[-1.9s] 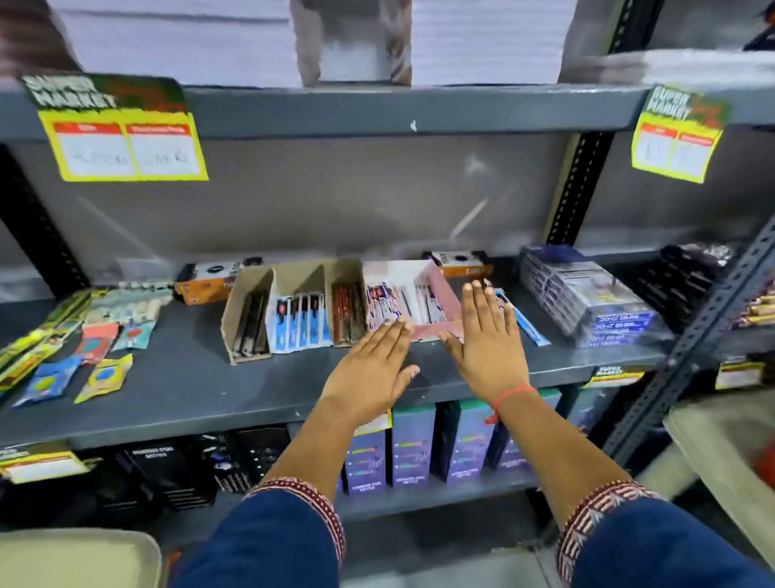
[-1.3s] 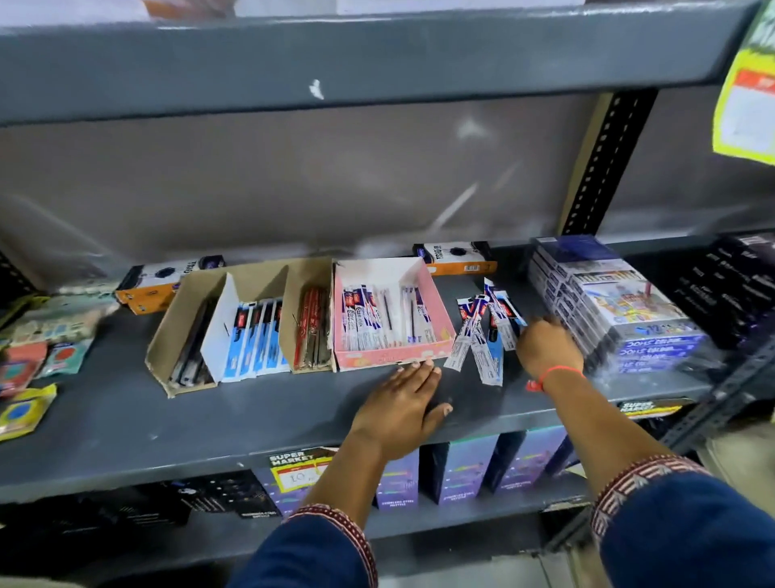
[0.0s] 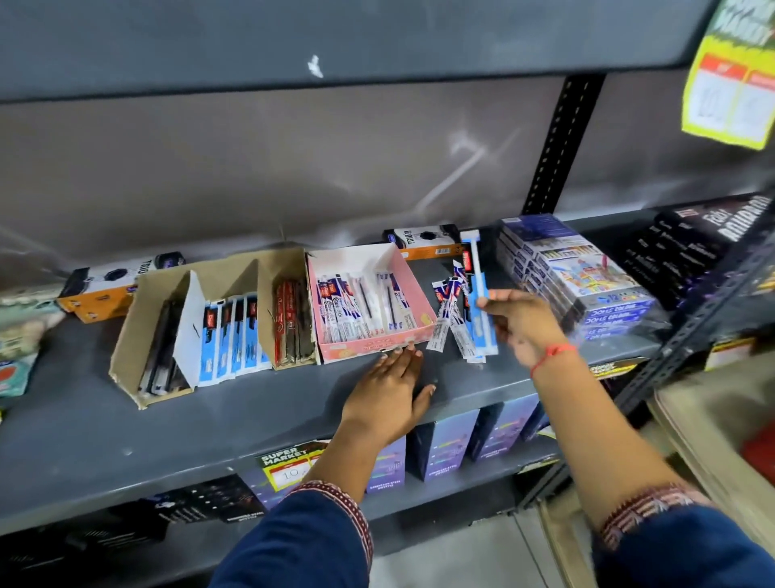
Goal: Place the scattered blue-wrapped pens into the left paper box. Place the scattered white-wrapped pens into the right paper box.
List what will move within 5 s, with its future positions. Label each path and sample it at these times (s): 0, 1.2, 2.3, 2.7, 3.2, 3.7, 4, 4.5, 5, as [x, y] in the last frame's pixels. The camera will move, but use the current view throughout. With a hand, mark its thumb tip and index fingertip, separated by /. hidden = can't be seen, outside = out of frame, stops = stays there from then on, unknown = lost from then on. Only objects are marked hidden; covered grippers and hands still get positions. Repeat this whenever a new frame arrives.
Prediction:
blue-wrapped pen: [480, 295] [185, 322] hidden hidden hidden hidden hidden hidden hidden
blue-wrapped pen: [473, 330] [473, 330] [473, 330] [473, 330] [470, 330] [468, 298] [425, 297] [358, 312] [222, 322]
left hand: [431, 380]/[418, 343] [253, 420]/[242, 379] [254, 420]/[241, 379] [354, 412]/[350, 369] [393, 392]/[388, 352] [393, 392]/[388, 352] [392, 392]/[386, 352] [381, 397]/[369, 377] [245, 413]/[239, 381]
right hand: [476, 307]/[481, 299] [219, 334]/[211, 322] [269, 289]/[269, 277] [409, 301]/[413, 281] [473, 317]/[484, 305] [469, 307]/[468, 299] [422, 315]/[425, 302] [360, 331]/[361, 321] [242, 322]/[230, 314]

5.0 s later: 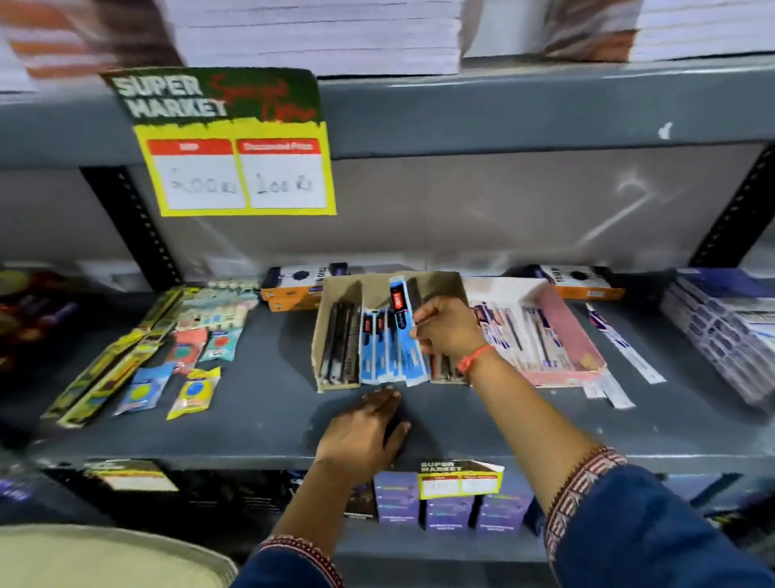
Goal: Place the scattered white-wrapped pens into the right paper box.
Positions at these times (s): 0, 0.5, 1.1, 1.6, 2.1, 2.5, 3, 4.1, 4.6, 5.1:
white-wrapped pen: [624, 344] [624, 344] [624, 344] [624, 344] [618, 333] [620, 336] [647, 304] [495, 323] hidden hidden
white-wrapped pen: [610, 384] [610, 384] [610, 384] [610, 384] [610, 384] [610, 384] [610, 384] [610, 384] [607, 370] [604, 357]
left hand: [406, 417]/[397, 385] [401, 421]/[394, 388] [402, 420]/[397, 384] [501, 431]/[499, 395] [535, 427]/[527, 389] [529, 441]/[522, 408] [533, 425]/[528, 387] [544, 465]/[530, 427] [535, 425]/[529, 387] [575, 434]/[564, 391]
right hand: [418, 333]/[417, 325] [403, 314]/[404, 316] [431, 300]/[429, 302] [571, 305]/[557, 297] [644, 357]/[642, 351] [630, 355]/[637, 355] [620, 333]/[634, 327] [487, 347]/[499, 345] [590, 327]/[573, 323] [614, 377]/[614, 375]

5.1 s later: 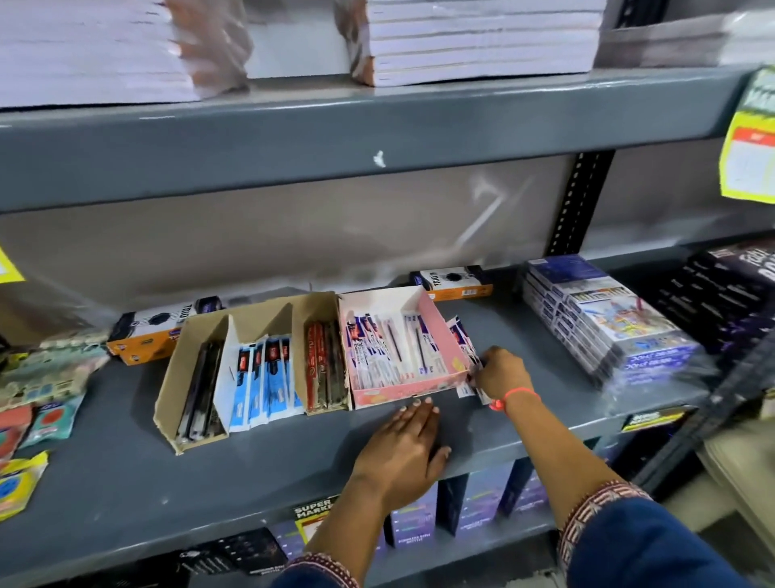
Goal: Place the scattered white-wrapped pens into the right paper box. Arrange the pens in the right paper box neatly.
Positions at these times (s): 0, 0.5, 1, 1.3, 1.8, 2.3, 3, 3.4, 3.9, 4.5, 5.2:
white-wrapped pen: [469, 355] [494, 335] [489, 322] [417, 308] [377, 341] hidden hidden hidden hidden hidden hidden
white-wrapped pen: [464, 389] [464, 389] [464, 389] [464, 389] [464, 389] [464, 389] [478, 353] [476, 356] [475, 355] [494, 322] [443, 318]
right hand: [481, 371]/[484, 369] [495, 371]/[498, 360] [488, 362]/[489, 351] [422, 336]/[425, 322] [386, 362]/[380, 357] [488, 338]/[485, 335] [486, 363]/[489, 362] [499, 365]/[507, 355] [499, 365]/[513, 355] [510, 355]/[515, 339] [446, 360]/[446, 343]

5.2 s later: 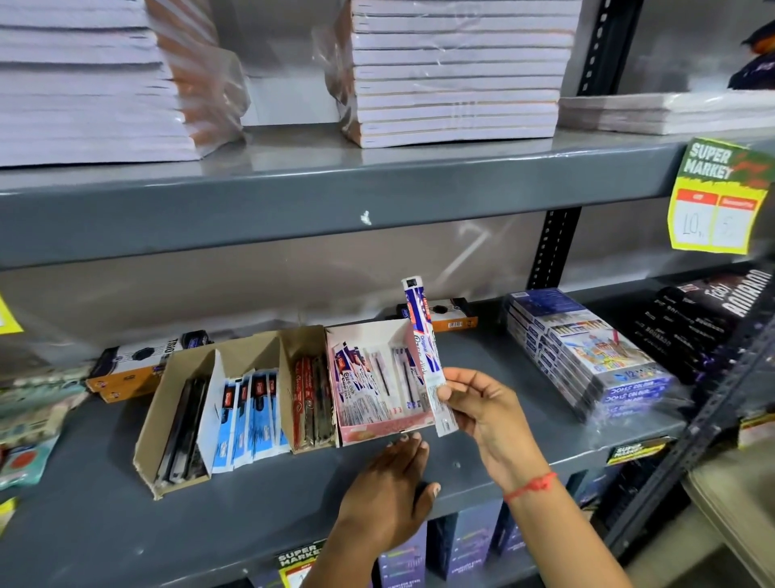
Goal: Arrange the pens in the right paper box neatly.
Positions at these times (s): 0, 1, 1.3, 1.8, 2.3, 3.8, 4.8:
white-wrapped pen: [429, 355] [364, 371] hidden hidden hidden hidden hidden
left hand: [435, 478]/[426, 431] [442, 516]/[428, 481] [449, 521]/[432, 482] [436, 479]/[426, 432] [435, 477]/[423, 430] [434, 477]/[422, 432] [433, 477]/[420, 436]
right hand: [433, 396]/[433, 379] [368, 387]/[369, 391] [385, 388]/[390, 382] [391, 378]/[393, 367] [413, 378]/[410, 370] [368, 392]/[384, 362] [355, 392]/[355, 362]

